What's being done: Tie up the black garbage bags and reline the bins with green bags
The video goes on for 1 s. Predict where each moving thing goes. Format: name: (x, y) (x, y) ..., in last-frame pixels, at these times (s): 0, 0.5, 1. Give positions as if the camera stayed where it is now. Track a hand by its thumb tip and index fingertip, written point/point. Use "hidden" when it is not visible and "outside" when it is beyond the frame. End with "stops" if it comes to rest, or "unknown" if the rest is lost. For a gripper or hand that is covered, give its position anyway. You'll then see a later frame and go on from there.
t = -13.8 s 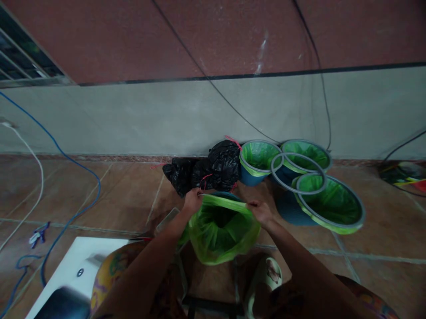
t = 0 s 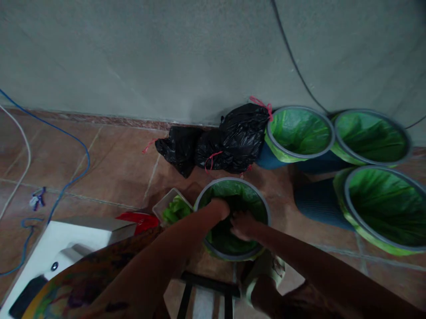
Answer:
left hand: (223, 215)/(225, 216) (230, 206)/(229, 203) (224, 216)/(225, 213)
right hand: (231, 229)/(231, 224) (233, 225)/(232, 223) (243, 202)/(238, 197)

